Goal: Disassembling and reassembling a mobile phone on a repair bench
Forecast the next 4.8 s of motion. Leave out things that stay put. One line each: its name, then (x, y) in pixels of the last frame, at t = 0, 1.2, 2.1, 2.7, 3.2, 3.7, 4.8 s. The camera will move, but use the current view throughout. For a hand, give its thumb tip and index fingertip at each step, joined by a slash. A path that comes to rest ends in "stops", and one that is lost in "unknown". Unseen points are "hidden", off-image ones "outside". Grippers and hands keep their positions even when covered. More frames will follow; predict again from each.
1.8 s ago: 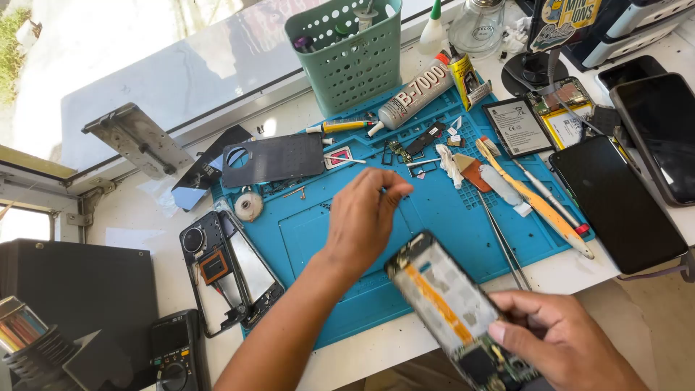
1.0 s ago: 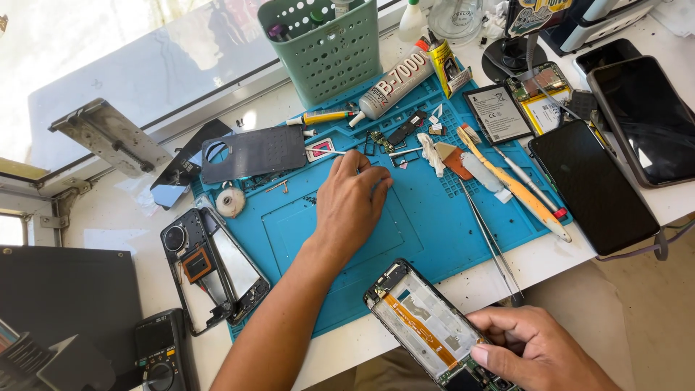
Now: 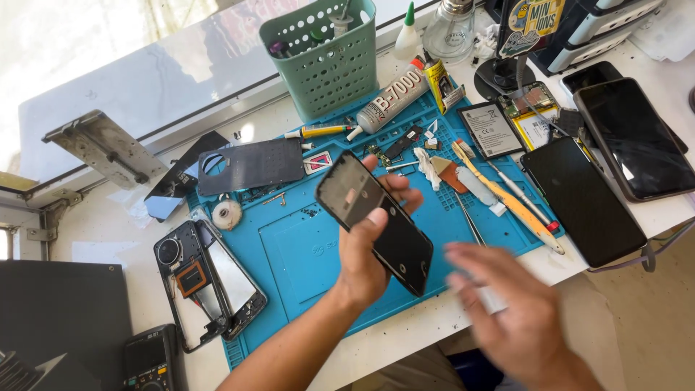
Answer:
opened phone chassis with metal midplate: (376, 223) (414, 255) (427, 271) stops
long metal tweezers: (475, 231) (480, 282) (532, 326) (517, 322) (510, 321) (492, 300) (470, 270)
left hand: (378, 214)/(375, 160) (386, 216)/(439, 204) (397, 229)/(403, 203) (388, 225)/(394, 204) stops
right hand: (455, 287)/(448, 257) (472, 302)/(469, 288) (476, 302)/(492, 300) (472, 298)/(484, 303) (465, 300)/(479, 306) (451, 276)/(461, 279) (433, 253)/(440, 254)

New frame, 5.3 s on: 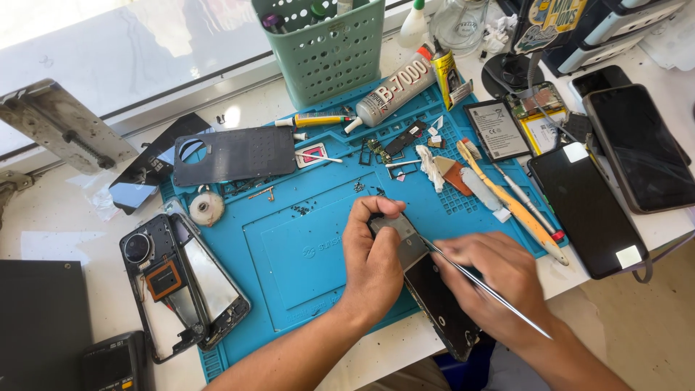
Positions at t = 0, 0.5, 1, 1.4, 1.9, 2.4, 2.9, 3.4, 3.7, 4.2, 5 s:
long metal tweezers: (486, 289) (556, 335) (563, 340) (561, 343) (529, 321) (515, 307) (526, 320) (497, 287) (473, 255) (494, 286) (467, 260)
right hand: (434, 261)/(441, 259) (483, 305)/(494, 309) (488, 309)/(496, 312) (486, 309)/(496, 310) (464, 282)/(473, 285) (453, 271)/(458, 275) (462, 283)/(467, 287) (440, 257)/(448, 262) (423, 234)/(429, 234) (438, 258)/(441, 256) (422, 231)/(431, 243)

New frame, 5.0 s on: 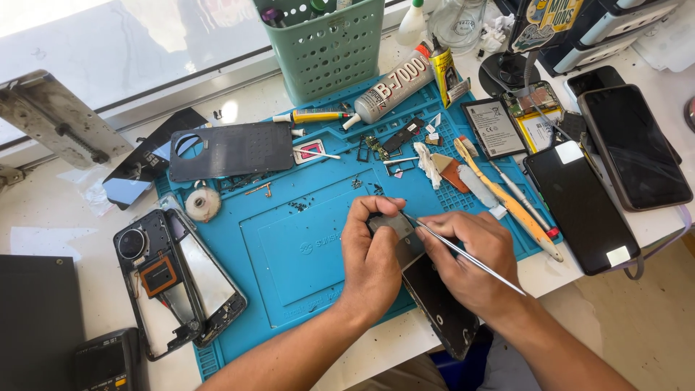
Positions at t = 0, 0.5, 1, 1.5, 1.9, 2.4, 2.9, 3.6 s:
opened phone chassis with metal midplate: (424, 282) (424, 282) (425, 284) (424, 285) (426, 288) (427, 284) (445, 324) (445, 346)
long metal tweezers: (465, 254) (466, 245) (477, 262) (486, 268) (488, 269) (469, 236) (537, 225) (565, 269)
left hand: (386, 237)/(392, 212) (388, 240)/(397, 214) (387, 235)/(397, 215) (388, 235)/(398, 215) (388, 237)/(398, 213) (387, 238)/(396, 214) (417, 268)/(437, 240) (423, 276)/(446, 252)
right hand: (419, 225)/(429, 237) (418, 217)/(427, 231) (427, 239)/(433, 242) (432, 243)/(435, 241) (434, 239)/(441, 251) (421, 215)/(426, 224) (462, 247)/(456, 239) (528, 279)/(565, 323)

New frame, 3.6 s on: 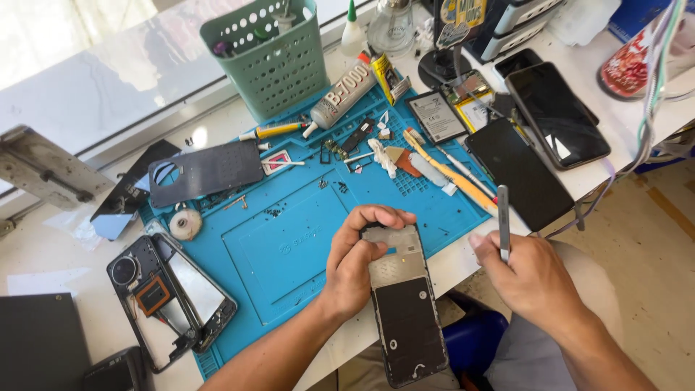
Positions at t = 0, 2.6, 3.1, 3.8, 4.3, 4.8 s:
opened phone chassis with metal midplate: (404, 304) (407, 289) (392, 275) (401, 270) (390, 269) (391, 266)
long metal tweezers: (504, 226) (439, 209) stops
left hand: (380, 249)/(394, 225) (385, 241)/(395, 220) (369, 226)/(376, 204) (367, 220)/(377, 197) (357, 227)/(366, 201) (377, 223)/(384, 191)

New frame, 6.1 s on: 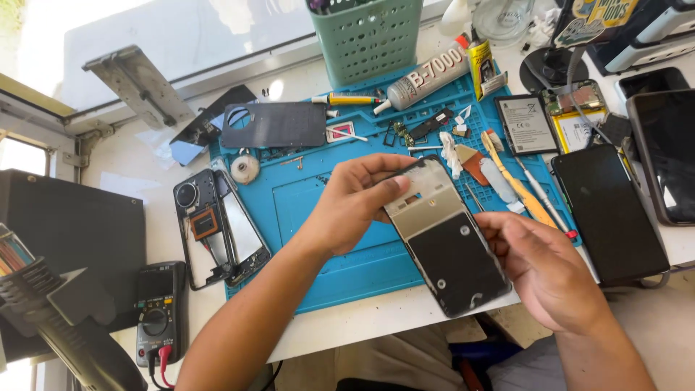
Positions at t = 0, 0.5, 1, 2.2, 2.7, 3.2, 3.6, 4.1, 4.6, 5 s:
opened phone chassis with metal midplate: (446, 237) (451, 212) (449, 217) (243, 137) (249, 142) (242, 151) stops
glossy black smartphone: (609, 215) (609, 215) (609, 215) (609, 215) (610, 210) (611, 206) (669, 220) (578, 276) (465, 281) (438, 263)
left hand: (408, 180)/(419, 164) (393, 162)/(398, 148) (436, 217)/(403, 123) (278, 140)/(237, 137) (278, 139)/(241, 145) (407, 183)/(395, 132) (515, 263)/(505, 222) (527, 302)/(556, 232) (508, 226)/(519, 195) (469, 207)/(478, 192)
right hand: (512, 225)/(471, 220) (523, 247)/(497, 215) (521, 251)/(501, 220) (587, 271)/(583, 240) (617, 270)/(661, 235) (629, 267)/(656, 233) (679, 278)/outside (598, 335)/(567, 287) (493, 347)/(460, 314) (554, 273)/(547, 261)

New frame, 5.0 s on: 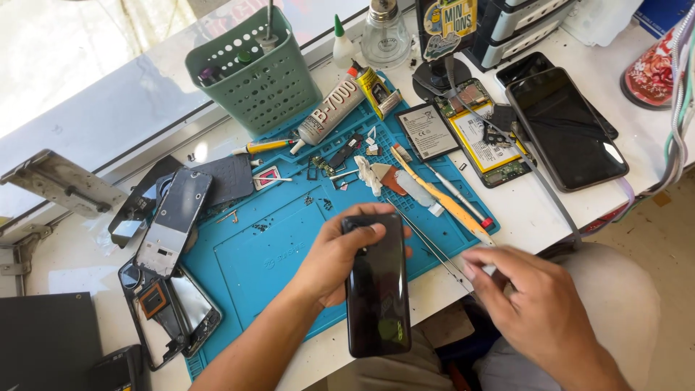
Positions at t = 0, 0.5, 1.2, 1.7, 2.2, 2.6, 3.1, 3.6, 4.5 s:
long metal tweezers: (431, 247) (431, 247) (431, 247) (431, 247) (437, 211) (414, 196) stops
glossy black smartphone: (377, 285) (375, 297) (377, 293) (382, 289) (384, 288) (385, 289) (390, 299) stops
orange-handled flat pry blade: (388, 177) (387, 177) (427, 181) (464, 267) (457, 224) (453, 239) (456, 254) (449, 245) (435, 243)
left hand: (382, 228)/(391, 211) (398, 246)/(410, 231) (385, 238)/(397, 225) (388, 232)/(390, 232) (386, 232)/(389, 230) (389, 233)/(396, 225) (398, 246)/(410, 233) stops
right hand: (471, 270)/(465, 260) (400, 198)/(397, 179) (437, 178)/(432, 198) (433, 270)/(449, 263) (450, 231)/(459, 224) (425, 252)/(436, 226) (439, 254)/(431, 236) (439, 246)/(427, 233) (430, 243)/(426, 231)

